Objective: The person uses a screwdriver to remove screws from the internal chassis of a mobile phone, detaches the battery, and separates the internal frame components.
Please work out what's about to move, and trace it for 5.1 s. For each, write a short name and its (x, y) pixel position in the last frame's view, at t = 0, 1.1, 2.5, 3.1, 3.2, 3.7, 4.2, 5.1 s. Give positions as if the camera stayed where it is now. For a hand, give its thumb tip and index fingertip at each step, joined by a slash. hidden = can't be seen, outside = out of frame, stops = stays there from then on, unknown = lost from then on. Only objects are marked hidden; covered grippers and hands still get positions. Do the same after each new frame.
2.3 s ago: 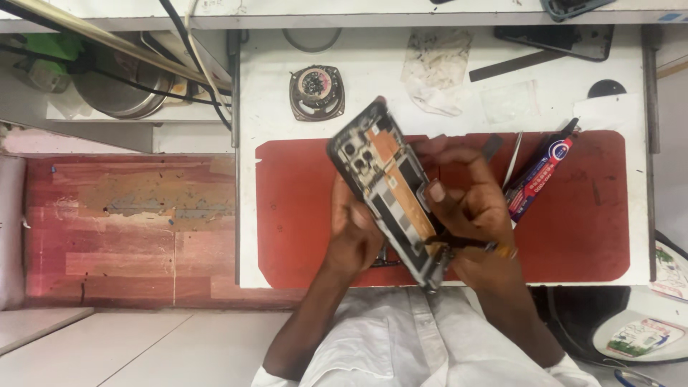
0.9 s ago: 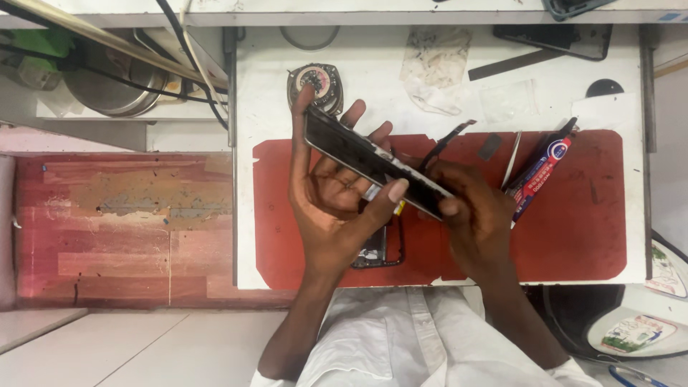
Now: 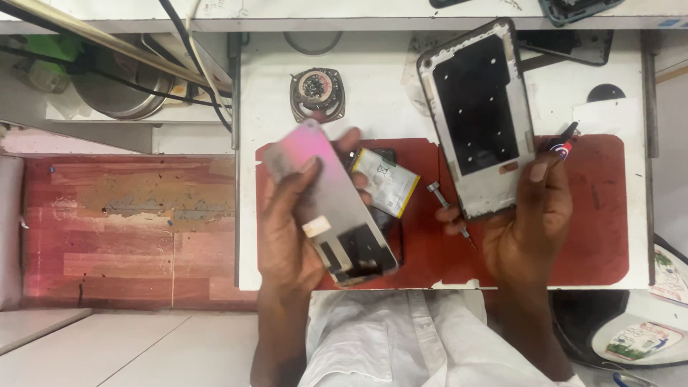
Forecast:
silver and black phone midframe: (477, 120) (377, 187) (407, 205) (420, 217) (419, 211) (405, 209) (389, 211) (389, 210)
phone display panel with cream back: (331, 204) (314, 155) (623, 191) (582, 189) stops
small dark scraper blade: (494, 149) (494, 149) (494, 149) (489, 149) (504, 136) (388, 189) (375, 202) (375, 201)
left hand: (317, 161)/(316, 107) (339, 160)/(363, 164) (340, 153)/(414, 116) (340, 148)/(428, 137) (348, 150)/(420, 137) (345, 164)/(384, 166) (349, 173)/(380, 183) (353, 175)/(382, 183)
right hand: (541, 165)/(518, 169) (474, 227)/(454, 189) (562, 156)/(558, 138) (499, 163)/(496, 139) (492, 153)/(509, 135) (408, 206)/(413, 176) (392, 219)/(396, 193) (393, 215)/(399, 192)

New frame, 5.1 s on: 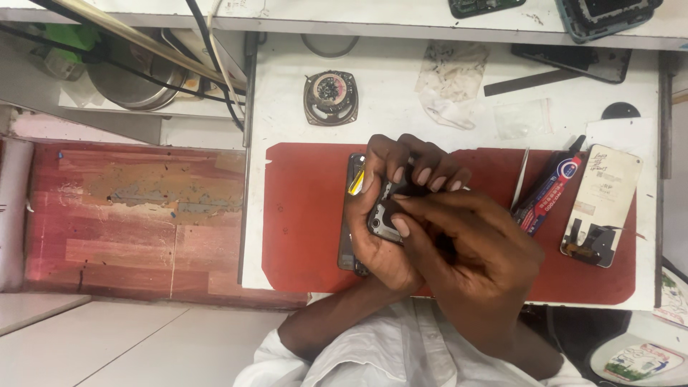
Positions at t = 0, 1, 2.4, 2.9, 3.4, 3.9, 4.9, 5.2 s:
silver and black phone midframe: (404, 215) (414, 214) (413, 209) (413, 210) (415, 210) (415, 213) (434, 229) (444, 239)
left hand: (370, 177)/(398, 187) (386, 185)/(405, 189) (390, 180)/(406, 187) (386, 177)/(402, 182) (393, 177)/(410, 188) (390, 180)/(404, 180) (423, 163)/(439, 183) (353, 140)/(428, 158)
right hand: (407, 220)/(415, 197) (400, 228)/(408, 206) (403, 226)/(410, 206) (403, 216)/(415, 191) (409, 237)/(408, 211) (401, 225)/(412, 201) (429, 230)/(422, 207) (472, 254)/(483, 238)

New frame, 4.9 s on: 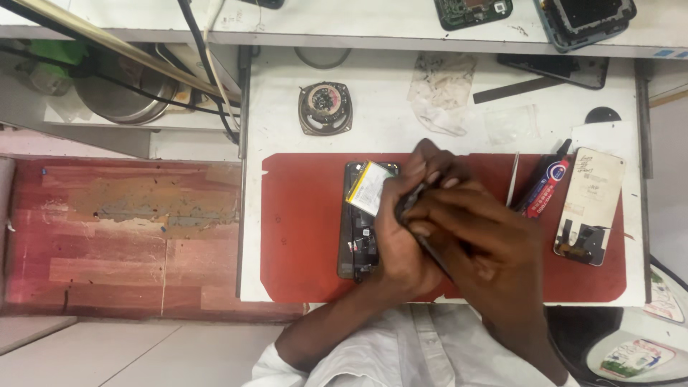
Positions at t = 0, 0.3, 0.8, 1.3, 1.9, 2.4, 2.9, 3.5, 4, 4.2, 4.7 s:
silver and black phone midframe: (428, 231) (438, 241) (435, 217) (438, 238) (436, 239) (433, 247) (436, 250) (428, 244) (433, 250) (436, 244) (436, 250)
small dark scraper blade: hidden hidden hidden (428, 169) (418, 163) (420, 179) (426, 172) (421, 175) (418, 205) (420, 192) (434, 173)
left hand: (414, 168)/(431, 186) (346, 148)/(419, 163) (358, 142)/(459, 111) (399, 204)/(399, 162) (418, 227)/(404, 174) (403, 239)/(408, 175) (429, 241)/(411, 180) (409, 191)/(455, 164) (408, 165)/(469, 156) (408, 165)/(465, 156) (404, 182)/(450, 192)
right hand: (423, 232)/(415, 210) (465, 255)/(475, 238) (471, 206)/(492, 193) (441, 181)/(459, 153) (434, 171)/(452, 148) (430, 183)/(438, 167) (440, 176)/(455, 154) (433, 186)/(442, 162) (437, 201)/(436, 189) (435, 202)/(435, 182) (444, 180)/(458, 158)

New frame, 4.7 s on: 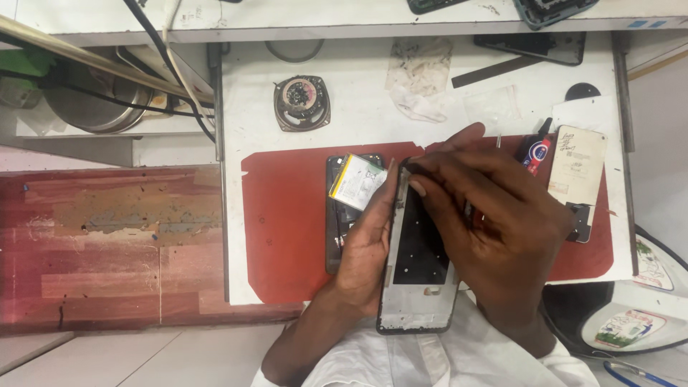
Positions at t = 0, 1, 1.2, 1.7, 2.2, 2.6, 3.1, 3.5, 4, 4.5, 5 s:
small dark scraper blade: (411, 170) (398, 222) (409, 195) (408, 186) (403, 192) (393, 202) (397, 200) (398, 200) (400, 200) (393, 198) (390, 200)
left hand: (385, 179)/(433, 186) (388, 155)/(455, 145) (386, 152)/(458, 147) (382, 196)/(403, 162) (383, 205)/(403, 173) (390, 208)/(393, 167) (392, 216)/(396, 174) (392, 217)/(397, 175) (378, 196)/(407, 169) (387, 209)/(394, 171) (372, 191)/(410, 177)
right hand: (421, 177)/(434, 153) (409, 226)/(405, 207) (425, 208)/(431, 180) (423, 200)/(425, 171) (419, 206)/(424, 177) (406, 213)/(404, 190) (408, 209)/(413, 181) (400, 256)/(391, 236) (413, 207)/(417, 180) (408, 206)/(412, 182) (406, 206)/(411, 182)

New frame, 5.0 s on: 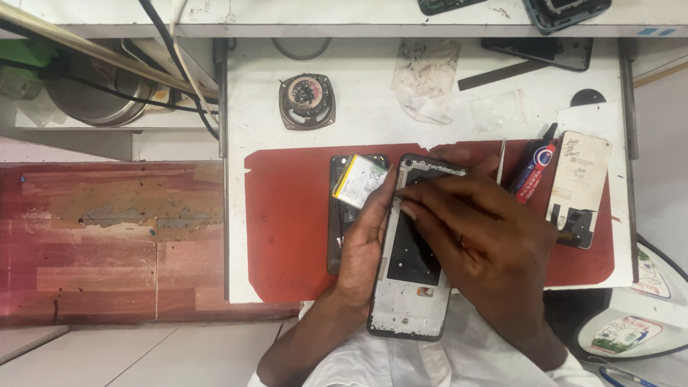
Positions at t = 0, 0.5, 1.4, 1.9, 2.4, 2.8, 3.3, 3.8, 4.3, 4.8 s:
small dark scraper blade: (399, 199) (394, 210) (399, 208) (404, 207) (403, 207) (400, 216) (396, 222) (405, 213) stops
left hand: (379, 190)/(416, 177) (382, 200)/(400, 173) (381, 187)/(420, 176) (388, 207)/(407, 179) (385, 197)/(419, 175) (387, 187)/(428, 184) (387, 184)/(436, 178) (385, 193)/(416, 171) stops
right hand: (414, 206)/(420, 181) (406, 217)/(404, 192) (413, 216)/(414, 193) (417, 216)/(424, 190) (417, 216)/(425, 190) (413, 228)/(415, 206) (409, 230)/(409, 208) (419, 221)/(424, 197) stops

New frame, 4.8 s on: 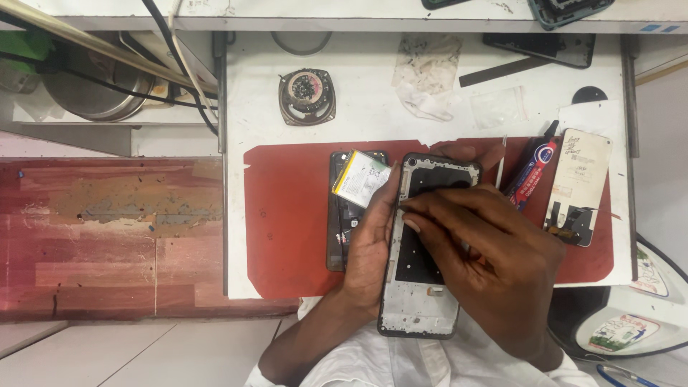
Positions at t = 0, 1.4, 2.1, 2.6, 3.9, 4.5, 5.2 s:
silver and black phone midframe: (427, 245) (422, 242) (426, 225) (426, 209) (439, 224) (441, 223) (435, 215)
small dark scraper blade: (402, 210) (391, 229) (407, 197) (410, 193) (406, 217) (408, 219) (403, 224)
left hand: (387, 192)/(415, 166) (377, 176)/(419, 166) (384, 173)/(437, 161) (371, 160)/(435, 138) (385, 169)/(449, 134) (390, 159)/(453, 140) (389, 152)/(451, 144)
right hand: (414, 217)/(423, 192) (409, 233)/(405, 213) (418, 206)/(424, 182) (419, 212)/(425, 176) (420, 221)/(418, 199) (421, 228)/(424, 201) (416, 225)/(420, 199)

